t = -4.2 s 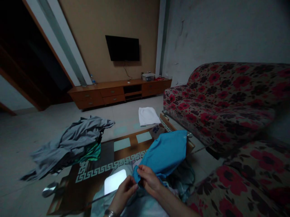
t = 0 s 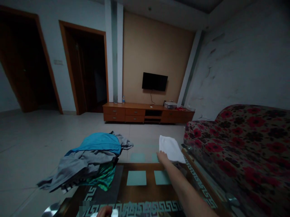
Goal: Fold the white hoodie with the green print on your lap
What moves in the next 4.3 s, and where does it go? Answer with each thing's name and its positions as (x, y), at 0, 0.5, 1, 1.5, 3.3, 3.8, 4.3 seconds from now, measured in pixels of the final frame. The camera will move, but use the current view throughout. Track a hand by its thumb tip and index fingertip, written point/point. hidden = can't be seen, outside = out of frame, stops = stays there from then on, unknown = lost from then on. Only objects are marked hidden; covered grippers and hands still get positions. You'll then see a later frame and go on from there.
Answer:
white hoodie with green print: (171, 149) (169, 173) (161, 214) outside outside outside outside
right hand: (160, 155)/(157, 156) (167, 172)/(165, 171) (169, 157)/(165, 151) outside unknown

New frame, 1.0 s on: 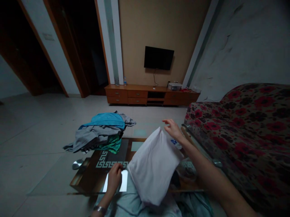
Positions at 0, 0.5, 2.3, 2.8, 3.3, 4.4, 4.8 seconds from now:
white hoodie with green print: (154, 166) (151, 170) (155, 169) (154, 173) (157, 188) (154, 183) (152, 182)
left hand: (120, 170)/(122, 171) (126, 170)/(128, 168) (138, 193)/(142, 196) (138, 195)/(138, 198) unknown
right hand: (164, 129)/(161, 125) (150, 189)/(143, 185) unknown

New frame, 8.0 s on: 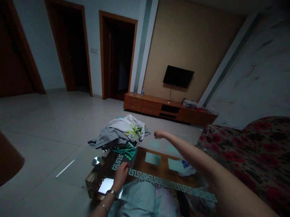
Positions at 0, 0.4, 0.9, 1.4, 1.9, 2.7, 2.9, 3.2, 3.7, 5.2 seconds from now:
left hand: (126, 167)/(129, 168) (130, 166)/(132, 167) (135, 171)/(136, 171) (139, 180)/(142, 174) (139, 178)/(141, 172) (135, 181)/(139, 175) (138, 179)/(140, 175) (136, 180)/(138, 176) (135, 182)/(136, 176) (136, 187)/(138, 177)
right hand: (155, 136)/(153, 136) outside (207, 198)/(206, 201) (212, 198)/(209, 198) (210, 197)/(208, 197) (211, 204)/(209, 202) (212, 205)/(209, 202) (213, 205)/(211, 204) (211, 206)/(210, 204) (206, 201)/(204, 199)

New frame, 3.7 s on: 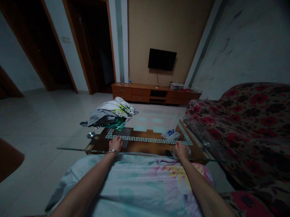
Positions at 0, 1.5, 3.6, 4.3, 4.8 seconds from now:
white hoodie with green print: (117, 108) (117, 108) (126, 84) (150, 141) (147, 135)
right hand: (177, 145)/(177, 145) (175, 144)/(174, 144) (139, 47)/(133, 48) (170, 134)/(170, 130) (195, 122)/(192, 121)

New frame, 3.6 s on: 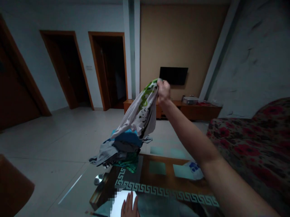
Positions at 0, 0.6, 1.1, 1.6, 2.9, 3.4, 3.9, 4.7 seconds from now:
white hoodie with green print: (141, 112) (175, 187) (173, 180) (161, 186) (184, 185) (177, 192) (177, 193) (176, 190)
right hand: (162, 82)/(154, 83) (211, 197)/(208, 185) (254, 182)/(247, 177) (192, 180)/(187, 176) (209, 189)/(200, 180) outside/(202, 202) outside/(203, 213) (196, 207)/(188, 201)

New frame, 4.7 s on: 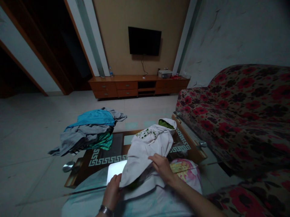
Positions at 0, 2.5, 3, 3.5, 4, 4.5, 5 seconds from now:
white hoodie with green print: (146, 154) outside (132, 127) (141, 144) (141, 143) (143, 137) (144, 133)
right hand: (154, 161)/(149, 159) outside (165, 79)/(164, 80) (181, 125)/(179, 125) (165, 126)/(165, 123) (167, 118)/(166, 116) (164, 122)/(164, 118)

